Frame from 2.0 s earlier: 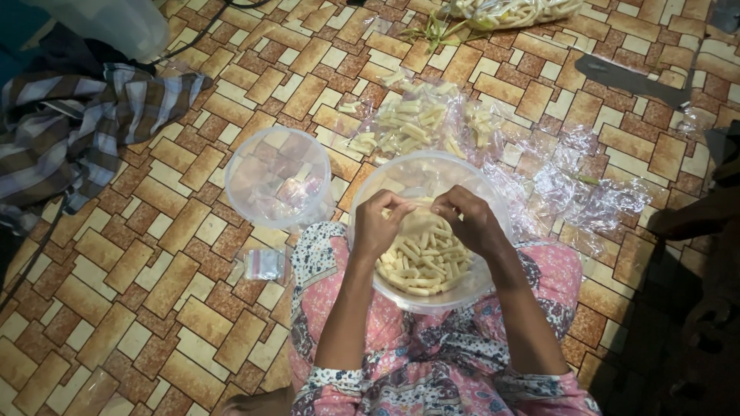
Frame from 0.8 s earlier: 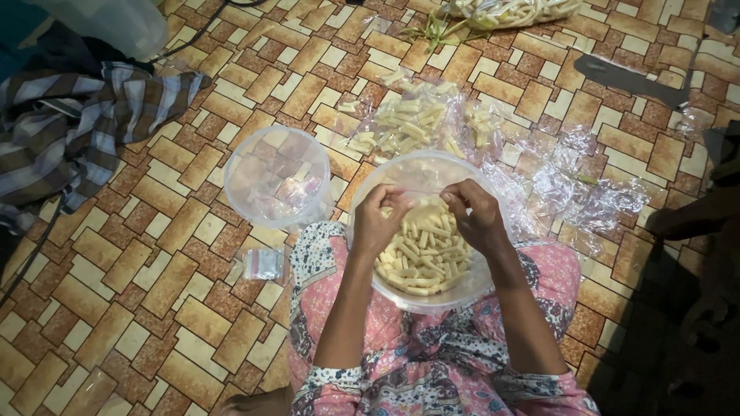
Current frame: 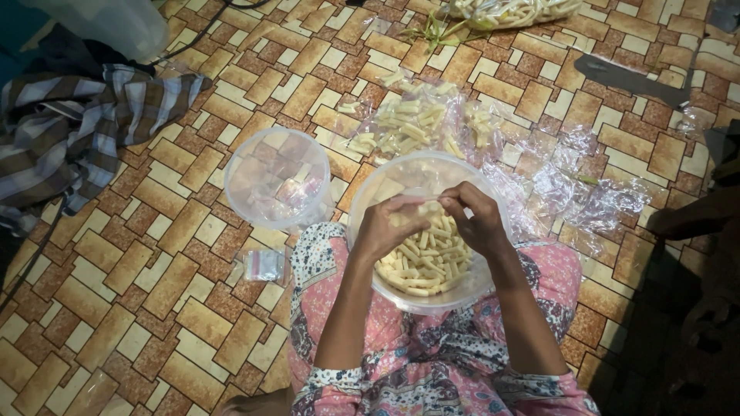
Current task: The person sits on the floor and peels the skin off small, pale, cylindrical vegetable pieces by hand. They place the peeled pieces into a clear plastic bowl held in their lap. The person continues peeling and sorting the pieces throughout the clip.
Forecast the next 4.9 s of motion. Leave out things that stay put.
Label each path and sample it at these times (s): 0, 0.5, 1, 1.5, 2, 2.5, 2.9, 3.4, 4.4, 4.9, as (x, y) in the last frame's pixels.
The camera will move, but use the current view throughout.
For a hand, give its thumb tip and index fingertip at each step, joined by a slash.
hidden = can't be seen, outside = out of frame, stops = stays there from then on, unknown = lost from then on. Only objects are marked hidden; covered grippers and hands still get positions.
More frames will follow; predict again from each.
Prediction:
small clear zip bag: (423, 211) (423, 214) (423, 214) (424, 215) (423, 214) (423, 214) (424, 214) (428, 210) (432, 202) (436, 199)
left hand: (428, 231)/(422, 206) (425, 221)/(423, 206) (428, 229)/(425, 211) (428, 225)/(427, 215) (427, 227)/(423, 216) (428, 228)/(423, 219) (424, 226)/(424, 216) (430, 230)/(426, 209) (427, 238)/(424, 229) (426, 232)/(420, 228)
right hand: (440, 199)/(438, 198) (436, 201)/(435, 202) (436, 203)/(434, 206) (435, 208)/(433, 207) (434, 206)/(432, 206) (433, 208)/(432, 209) (439, 199)/(438, 202) (446, 194)/(444, 196) (458, 187)/(455, 191) (465, 184)/(460, 187)

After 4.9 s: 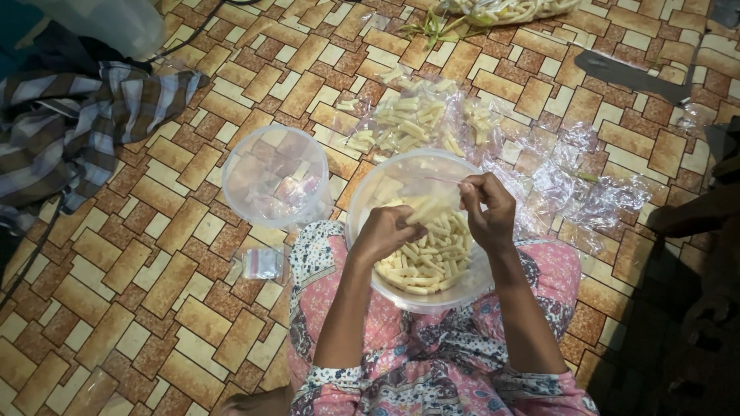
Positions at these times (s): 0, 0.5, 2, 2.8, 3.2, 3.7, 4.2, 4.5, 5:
left hand: (427, 231)/(421, 227) (419, 234)/(419, 228) (420, 239)/(420, 242) (422, 236)/(419, 240) (421, 225)/(421, 239) (422, 223)/(421, 220) (413, 232)/(420, 234) (416, 223)/(422, 222) (416, 235)/(419, 238)

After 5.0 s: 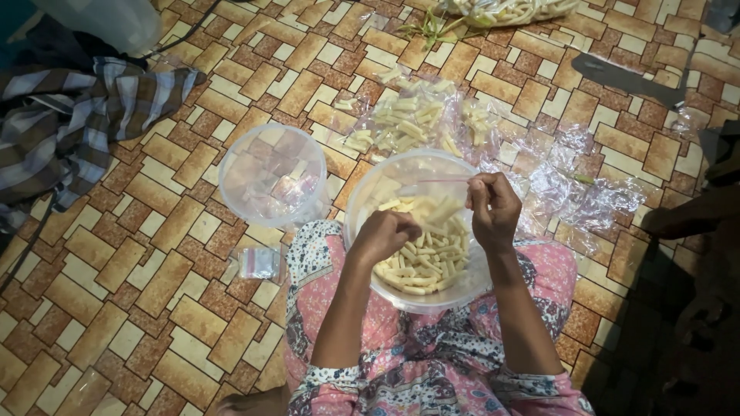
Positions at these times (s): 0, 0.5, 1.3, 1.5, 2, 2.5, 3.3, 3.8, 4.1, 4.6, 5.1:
small clear zip bag: (441, 201) (441, 200) (439, 202) (439, 202) (439, 204) (437, 206) (427, 216) stops
left hand: (415, 234)/(417, 238) (417, 230)/(422, 225) (415, 231)/(418, 235) (412, 232)/(417, 237) (409, 237)/(417, 238) (427, 241)/(416, 206) (429, 229)/(425, 213) (428, 220)/(426, 213) (418, 208)/(418, 203) stops
right hand: (477, 178)/(470, 183) (478, 178)/(471, 183) (475, 178)/(469, 183) (475, 178)/(469, 183) (476, 178)/(469, 184) (470, 179)/(464, 184) (445, 194)/(441, 199) (436, 202)/(435, 204) (429, 210)/(433, 203) (427, 213)/(431, 209) (426, 218)/(426, 211)

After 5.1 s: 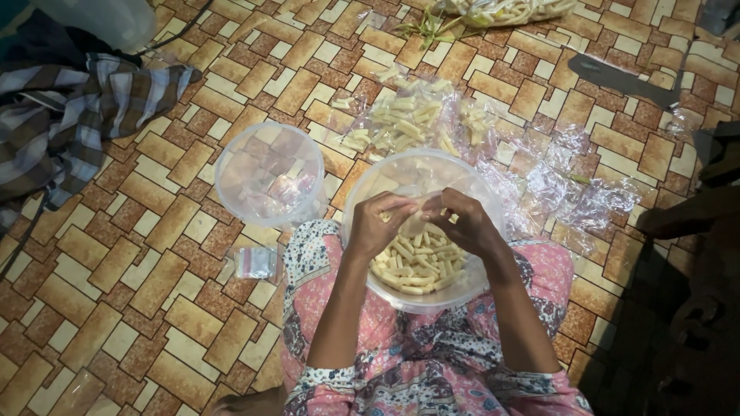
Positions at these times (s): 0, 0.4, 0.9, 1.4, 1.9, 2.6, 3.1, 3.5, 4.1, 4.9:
left hand: (416, 209)/(415, 205) (417, 213)/(416, 206) (421, 217)/(419, 211) (421, 219)/(419, 211) (424, 223)/(419, 208) (420, 227)/(418, 210) (421, 229)/(413, 212) (418, 228)/(415, 209) (419, 235)/(411, 225) (417, 214)/(410, 200)
right hand: (422, 217)/(423, 209) (420, 215)/(425, 211) (420, 214)/(428, 214) (418, 213)/(431, 217) (418, 212)/(436, 218) (417, 217)/(427, 212) (423, 213)/(427, 209) (423, 213)/(424, 206) (423, 210)/(421, 204) (427, 212)/(425, 194)

